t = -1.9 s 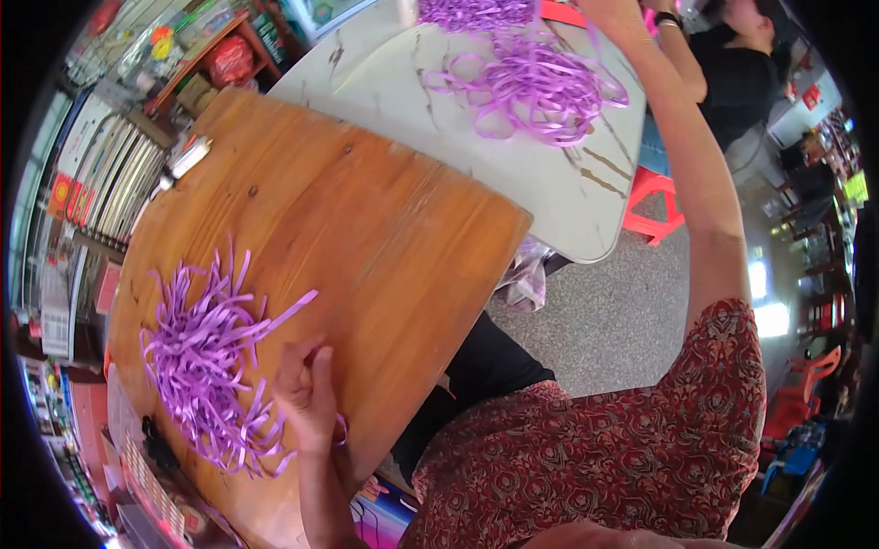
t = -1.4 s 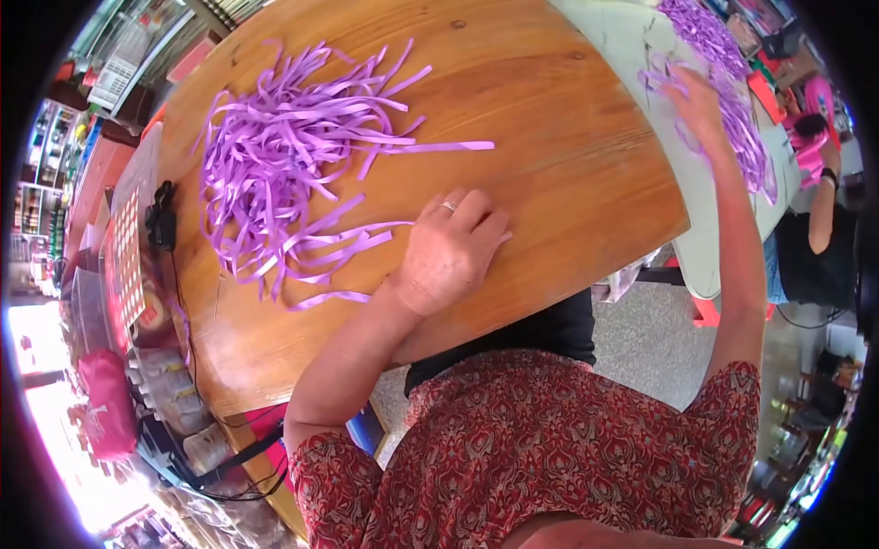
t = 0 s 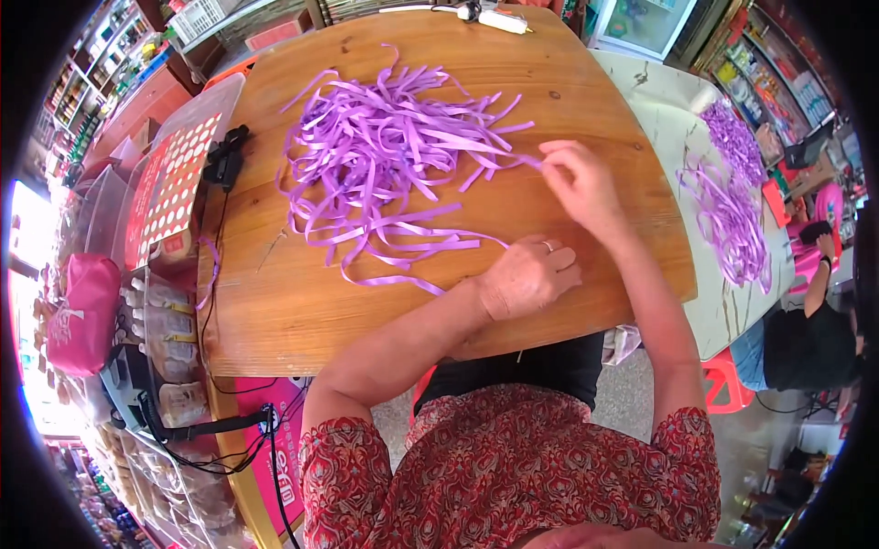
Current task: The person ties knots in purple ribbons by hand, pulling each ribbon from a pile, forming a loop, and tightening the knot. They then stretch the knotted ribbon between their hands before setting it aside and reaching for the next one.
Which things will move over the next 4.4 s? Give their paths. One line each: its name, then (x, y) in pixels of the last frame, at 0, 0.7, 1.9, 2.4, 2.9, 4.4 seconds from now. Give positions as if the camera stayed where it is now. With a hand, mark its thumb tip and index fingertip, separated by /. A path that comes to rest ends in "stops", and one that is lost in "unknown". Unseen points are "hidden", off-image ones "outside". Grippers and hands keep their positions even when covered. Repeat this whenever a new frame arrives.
purple ribbon: hidden (445, 156) (603, 172) (601, 150) (563, 188) (553, 175)
left hand: (572, 282)/(565, 277) (564, 261)/(562, 251) (549, 206)/(545, 157) (555, 217)/(563, 201) (544, 209)/(551, 192) (522, 182)/(527, 193)
right hand: (549, 165)/(549, 163) (453, 151)/(459, 138) (644, 156)/(620, 142) (673, 124)/(650, 111) (607, 150)/(604, 128) (592, 159)/(575, 163)

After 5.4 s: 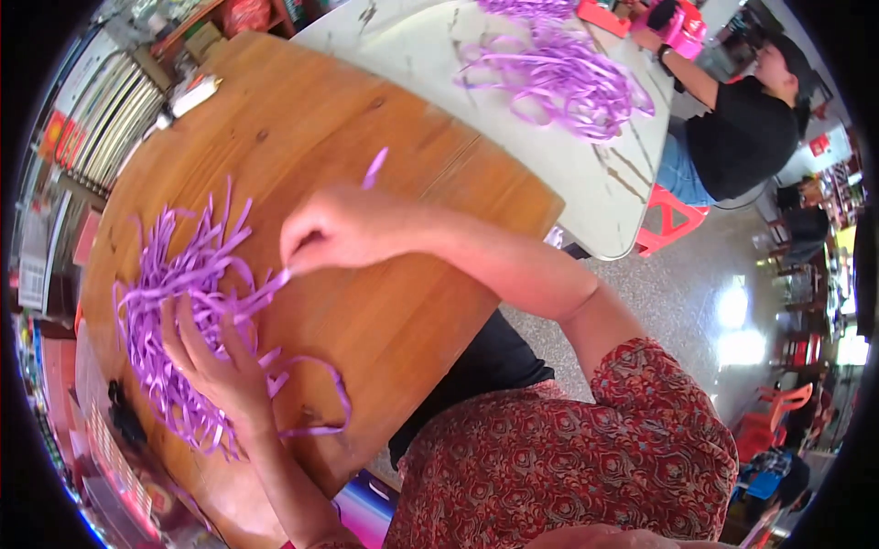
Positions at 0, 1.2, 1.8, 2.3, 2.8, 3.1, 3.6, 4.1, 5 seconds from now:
purple ribbon: (279, 280) (262, 280) (278, 260) (298, 277) (286, 260) (283, 277) (286, 274) (290, 272) (265, 264)
left hand: (215, 316)/(181, 295) (261, 283)/(269, 269) (265, 283)/(258, 273) (289, 276)/(288, 261) (275, 276)/(282, 275) (276, 278)/(282, 275) (286, 280)/(283, 275) (283, 278)/(280, 275) (276, 278)/(267, 271)
right hand: (300, 269)/(295, 263) (278, 291)/(277, 275) (287, 239)/(276, 241) (294, 266)/(264, 260) (290, 237)/(268, 229) (299, 273)/(275, 269) (298, 271)/(280, 265) (304, 264)/(295, 260) (292, 271)/(260, 263)

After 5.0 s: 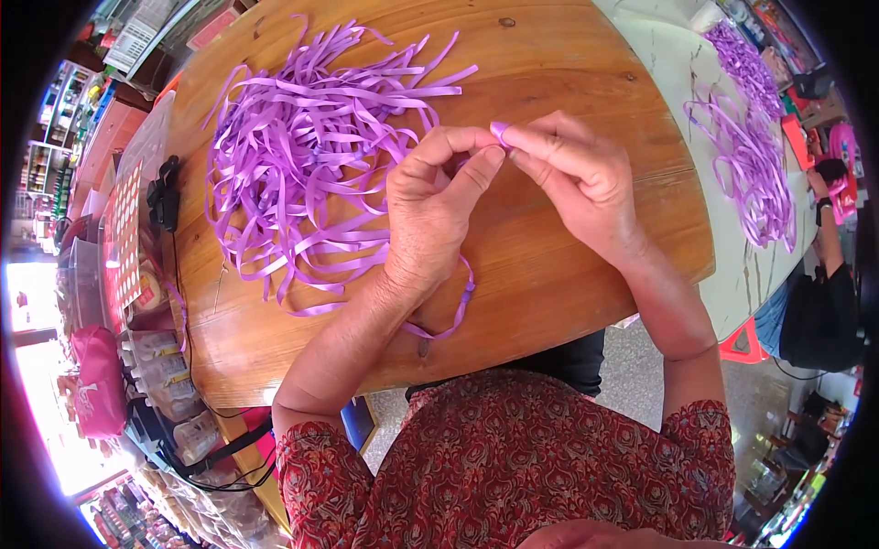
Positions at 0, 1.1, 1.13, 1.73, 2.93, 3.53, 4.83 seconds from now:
purple ribbon: (500, 133) (508, 161) (503, 162) (497, 151) (510, 157) (508, 155) (508, 149)
left hand: (498, 154)/(496, 140) (508, 162)/(504, 159) (507, 163)/(504, 161) (502, 159)/(497, 154) (500, 168)/(500, 154) (496, 169)/(496, 150) (497, 166)/(497, 147)
right hand: (520, 159)/(501, 129) (537, 165)/(509, 145) (535, 167)/(509, 145) (532, 155)/(530, 131) (530, 151)/(517, 158) (529, 168)/(521, 151) (550, 137)/(535, 117)

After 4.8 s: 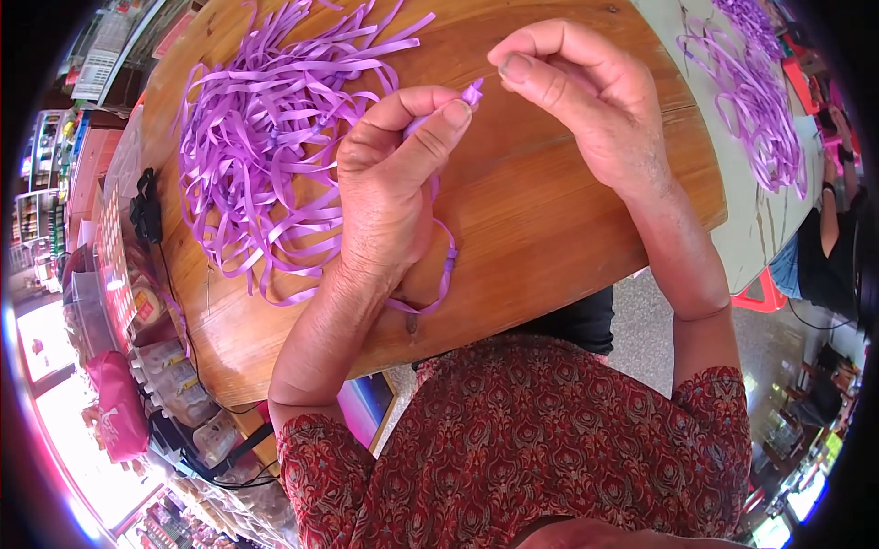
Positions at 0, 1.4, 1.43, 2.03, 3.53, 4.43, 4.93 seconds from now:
left hand: (458, 117)/(455, 96) (462, 123)/(462, 104) (461, 123)/(461, 104) (461, 120)/(460, 106) (428, 101)/(430, 95) (446, 107)/(443, 91) (472, 115)/(472, 100)
right hand: (515, 76)/(494, 55) (508, 83)/(499, 60) (504, 89)/(496, 66) (506, 82)/(494, 57) (516, 76)/(508, 33) (501, 91)/(492, 77) (501, 98)/(496, 85)

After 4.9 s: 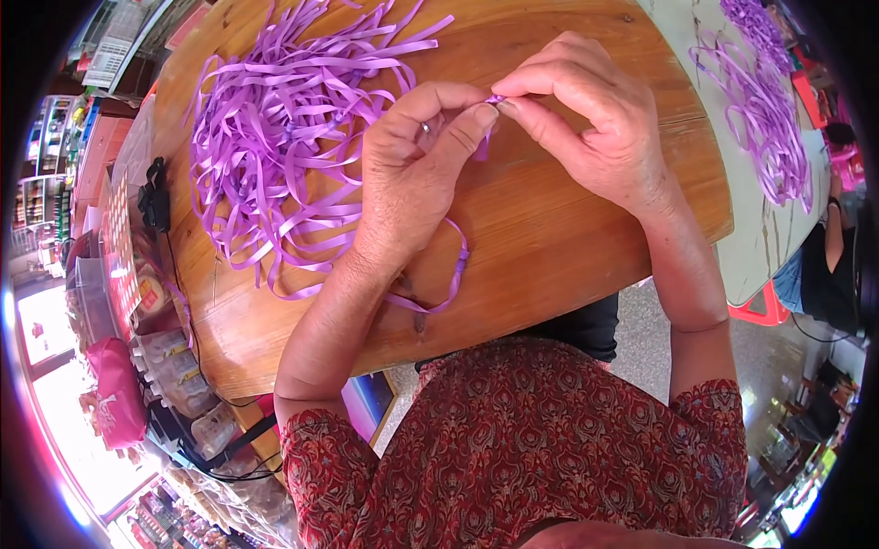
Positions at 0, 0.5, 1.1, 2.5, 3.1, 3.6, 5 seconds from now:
purple ribbon: (492, 104) (491, 138) (489, 114) (426, 63) (399, 162) (466, 106) (567, 154)
left hand: (488, 117)/(489, 102) (493, 114)/(501, 114) (474, 115)/(475, 118) (405, 90)/(416, 81) unknown
right hand: (518, 101)/(514, 88) (513, 121)/(493, 90) (515, 114)/(511, 103) (505, 109)/(504, 81) (485, 207)/(468, 182) (673, 146)/(653, 127) (681, 167)/(681, 143)

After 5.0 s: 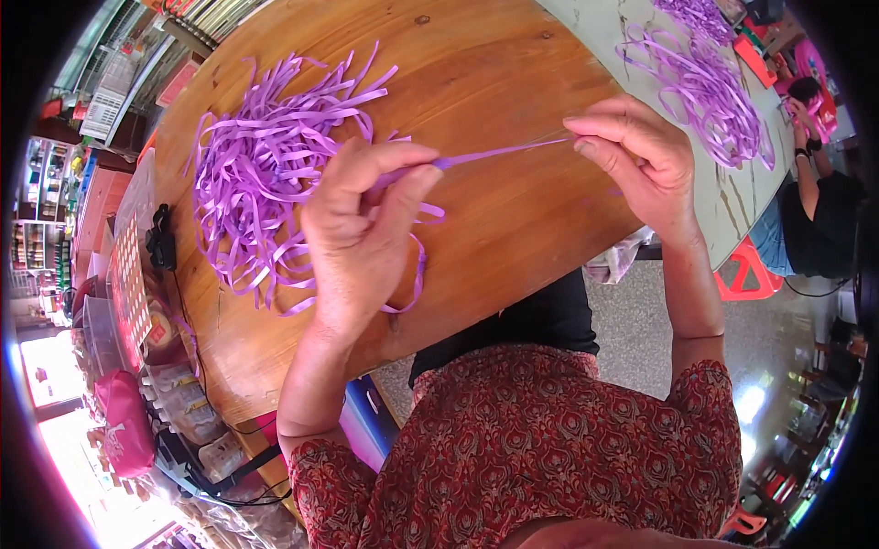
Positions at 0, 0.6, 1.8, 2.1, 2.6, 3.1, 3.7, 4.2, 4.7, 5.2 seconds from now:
purple ribbon: (474, 156) (515, 153) (549, 152) (555, 146) (552, 153) (535, 161) (546, 160) (555, 160) (559, 100) (525, 103)
left hand: (428, 175)/(427, 157) (492, 135)/(500, 98) (544, 165)/(560, 155) (525, 169)/(534, 159) (520, 178)/(524, 164) (522, 178)/(528, 152) (514, 166)/(518, 155) (519, 176)/(527, 151) (466, 155)/(465, 126) (409, 151)/(415, 146)
right hand: (587, 145)/(575, 123) (547, 151)/(534, 133) (570, 153)/(562, 133) (610, 136)/(603, 104) (591, 171)/(581, 130) (564, 169)/(558, 145) (586, 147)/(566, 130) (604, 140)/(583, 115) (770, 67)/(751, 24) (738, 72)/(723, 42)

